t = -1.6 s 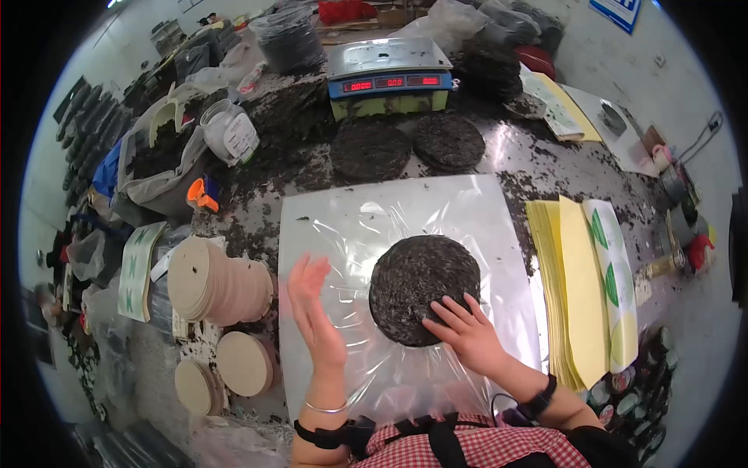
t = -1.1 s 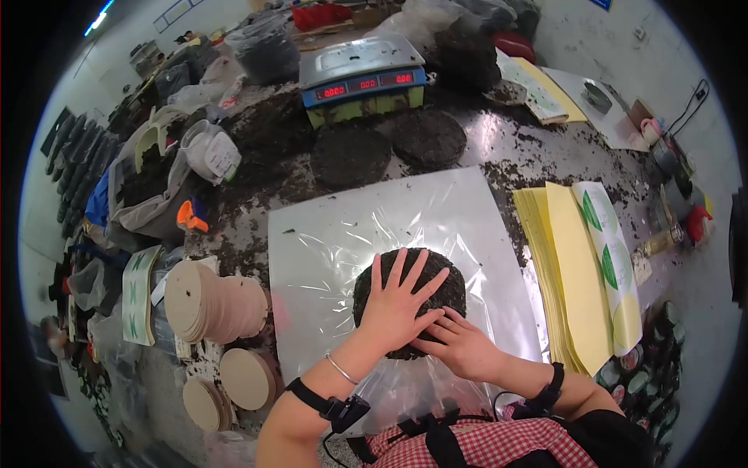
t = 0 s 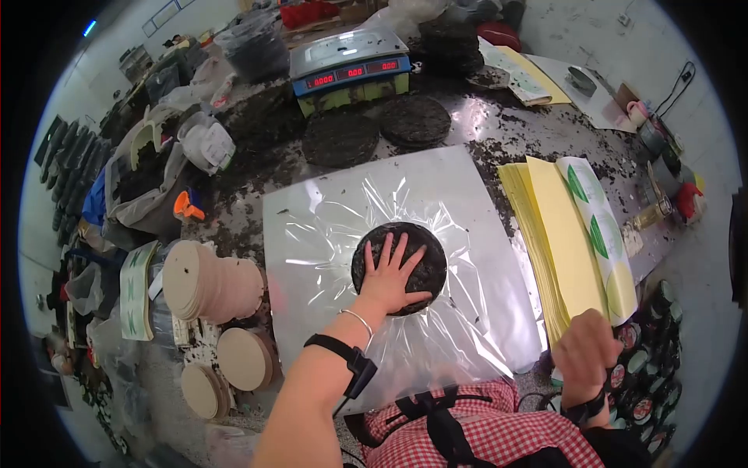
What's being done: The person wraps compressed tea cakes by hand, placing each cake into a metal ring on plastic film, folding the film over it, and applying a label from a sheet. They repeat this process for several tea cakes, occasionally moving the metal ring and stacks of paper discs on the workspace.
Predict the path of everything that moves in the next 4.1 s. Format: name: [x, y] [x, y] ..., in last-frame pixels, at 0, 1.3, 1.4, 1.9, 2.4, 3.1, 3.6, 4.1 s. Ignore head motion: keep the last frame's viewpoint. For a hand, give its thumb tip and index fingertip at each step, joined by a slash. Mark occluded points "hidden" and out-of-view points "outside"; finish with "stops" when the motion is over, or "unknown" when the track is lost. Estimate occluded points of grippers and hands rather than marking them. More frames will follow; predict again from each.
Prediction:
clear plastic film sheet: [399, 271] [393, 248] [393, 240] [391, 266] [408, 292] [390, 280] [388, 285] [401, 286]
round green and white label: [605, 235] [605, 235] [605, 235] [605, 235] [605, 235] [605, 235] [607, 232] [583, 242]
left hand: [427, 297]/[422, 247] [399, 297]/[388, 278] [403, 283]/[397, 268] [379, 293]/[358, 276] [389, 285]/[398, 271] [397, 289]/[397, 254] [408, 295]/[404, 259] [410, 291]/[408, 257]
right hand: [525, 330]/[523, 344] [428, 322]/[438, 303] [446, 281]/[462, 260] [401, 278]/[392, 261] [404, 296]/[403, 260] [408, 281]/[407, 267] [598, 248]/[599, 241] [565, 282]/[581, 261]

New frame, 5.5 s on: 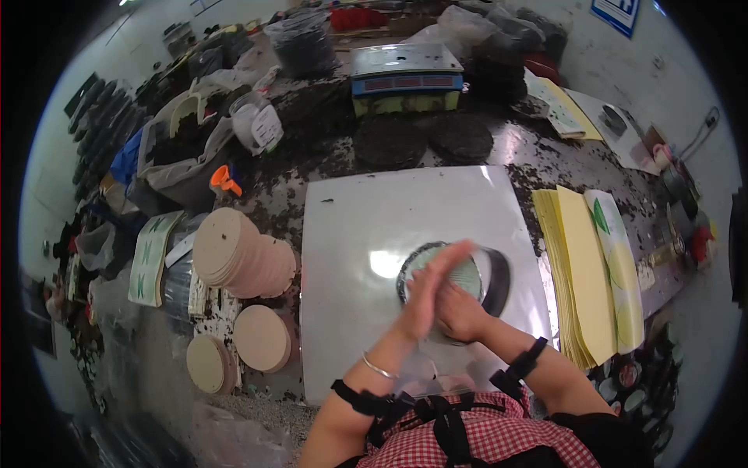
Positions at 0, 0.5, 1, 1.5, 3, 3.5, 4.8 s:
dark round tea cake: [459, 137] [459, 137] [459, 137] [459, 137] [485, 94] [430, 259] [428, 231]
metal ring mold: [470, 289] [567, 430] [565, 308] [428, 257] stops
clear plastic film sheet: hidden hidden [467, 310] [426, 262] stops
beige paper disc: [262, 337] [262, 337] [262, 337] [262, 337] [246, 282] hidden hidden
left hand: [428, 266]/[438, 248] [580, 348]/[575, 332] [463, 265]/[471, 276] [501, 334]/[503, 321] [283, 343]/[257, 320] [394, 283]/[369, 252] [333, 252]/[321, 225]
right hand: [435, 320]/[419, 293] [526, 418]/[510, 418] [537, 360]/[534, 349] [472, 369]/[463, 353] [524, 119]/[502, 94] [462, 289]/[442, 268] [484, 195]/[465, 174]

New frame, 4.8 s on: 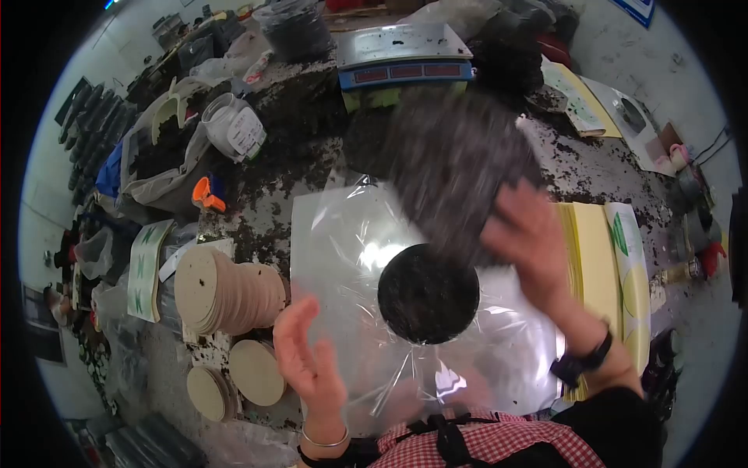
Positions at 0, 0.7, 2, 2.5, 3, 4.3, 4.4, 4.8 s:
dark round tea cake: [463, 173] [428, 292] [429, 298] [429, 290] [426, 295] [432, 298] [432, 299] [442, 296]
clear plastic film sheet: [425, 298] [425, 298] [423, 302] [425, 260] [422, 286] [426, 296] [423, 296] [429, 300]
left hand: [311, 334]/[296, 298] [453, 309]/[458, 268] outside/[490, 458] [431, 297]/[417, 284] [436, 317]/[429, 299] [432, 309]/[435, 265] [433, 310]/[440, 267] [440, 296]/[440, 275]
right hand: [499, 243]/[479, 223] [460, 337]/[462, 307] [441, 367]/[431, 346] [462, 333]/[473, 321] [430, 306]/[424, 276] [430, 303]/[432, 295] [434, 304]/[434, 297] [612, 250]/[614, 237]

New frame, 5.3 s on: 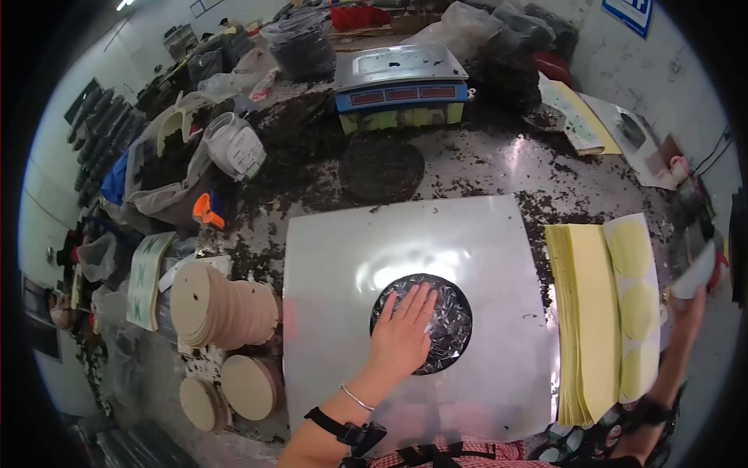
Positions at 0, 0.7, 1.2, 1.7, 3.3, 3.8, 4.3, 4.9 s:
dark round tea cake: [421, 323] [410, 330] [397, 347] [414, 374] hidden hidden hidden hidden
metal ring mold: [421, 323] [421, 323] [421, 323] [539, 465] [423, 328] stops
clear plastic film sheet: [423, 323] [410, 330] [397, 348] [414, 376] hidden hidden hidden hidden
clear plastic film sheet: hidden hidden hidden hidden [432, 314] [416, 323] stops
round green and white label: [694, 271] [410, 330] [392, 351] [415, 375] hidden hidden hidden hidden
left hand: [428, 332]/[433, 294] [415, 374]/[416, 338] [338, 327]/[345, 313] outside/[534, 425] [526, 387]/[531, 383] [297, 411]/[268, 395] [272, 412]/[251, 397] [279, 416]/[253, 404]
right hand: [689, 293]/[682, 283] [405, 324]/[408, 282] [374, 357]/[372, 310] [434, 399]/[423, 375] [420, 410]/[407, 391] [501, 402]/[508, 375] [574, 284]/[581, 270] [398, 174]/[377, 164]

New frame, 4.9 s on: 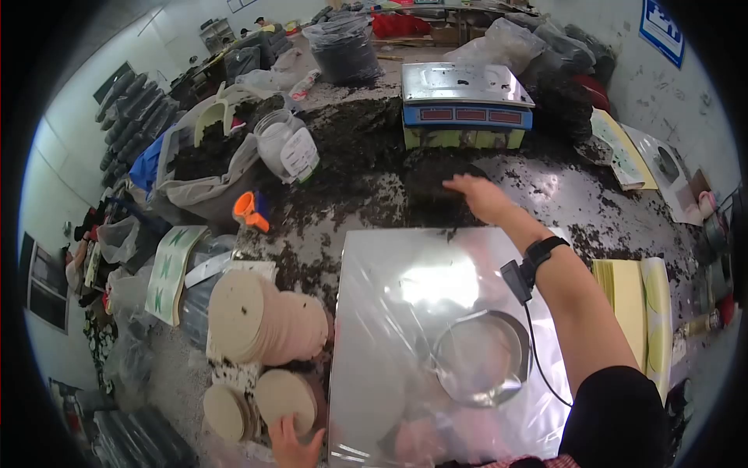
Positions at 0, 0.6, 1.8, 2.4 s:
dark round tea cake: [446, 187] [601, 296] [484, 354] hidden
dark round tea cake: hidden [501, 270] [450, 192] [490, 358]
beige paper disc: [285, 401] [482, 388] hidden hidden
left hand: [319, 434]/[292, 421] [467, 439]/[470, 424] [490, 396]/[470, 376] [388, 398]/[386, 368]
right hand: [467, 198]/[446, 185] [627, 355]/[625, 337] [462, 214]/[452, 184] [517, 395]/[491, 384]

